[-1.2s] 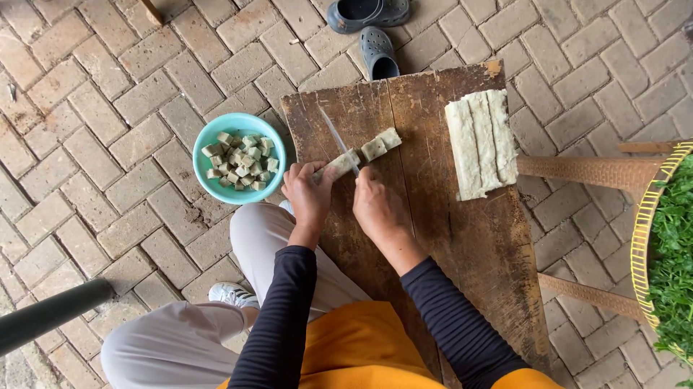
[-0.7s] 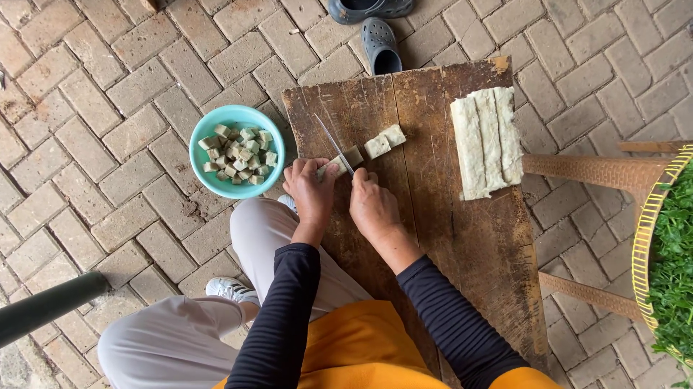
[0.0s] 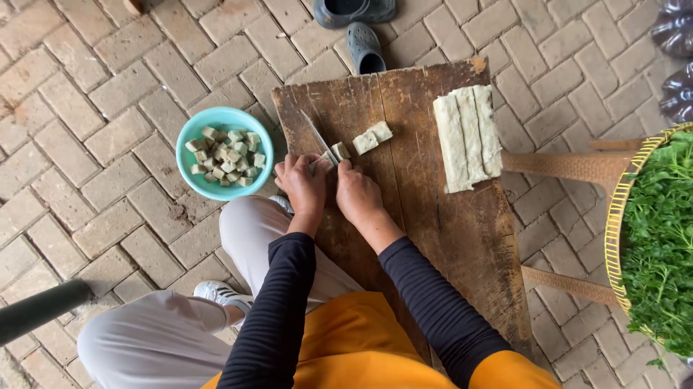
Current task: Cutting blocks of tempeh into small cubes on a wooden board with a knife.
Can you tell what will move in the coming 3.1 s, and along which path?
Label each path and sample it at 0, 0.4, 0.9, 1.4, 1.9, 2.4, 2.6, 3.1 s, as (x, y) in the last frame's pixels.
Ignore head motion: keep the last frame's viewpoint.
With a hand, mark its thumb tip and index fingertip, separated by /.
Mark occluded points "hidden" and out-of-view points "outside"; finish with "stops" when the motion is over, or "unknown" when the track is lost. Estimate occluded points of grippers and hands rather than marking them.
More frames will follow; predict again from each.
kitchen knife: (323, 143) (333, 140) (343, 137) (320, 149) (313, 139) (305, 152) (302, 154) (309, 155)
narrow tempeh strip: (325, 161) (324, 161) (322, 166) (319, 170) (317, 170) stops
left hand: (326, 162)/(319, 159) (305, 156)/(299, 150) (311, 171)/(299, 172) stops
right hand: (346, 176)/(347, 173) (349, 173)/(354, 172) (358, 170)/(365, 168) (338, 181)/(345, 179) (334, 169)/(338, 166) (325, 185)/(332, 181) (322, 184)/(330, 181) (335, 186)/(336, 184)

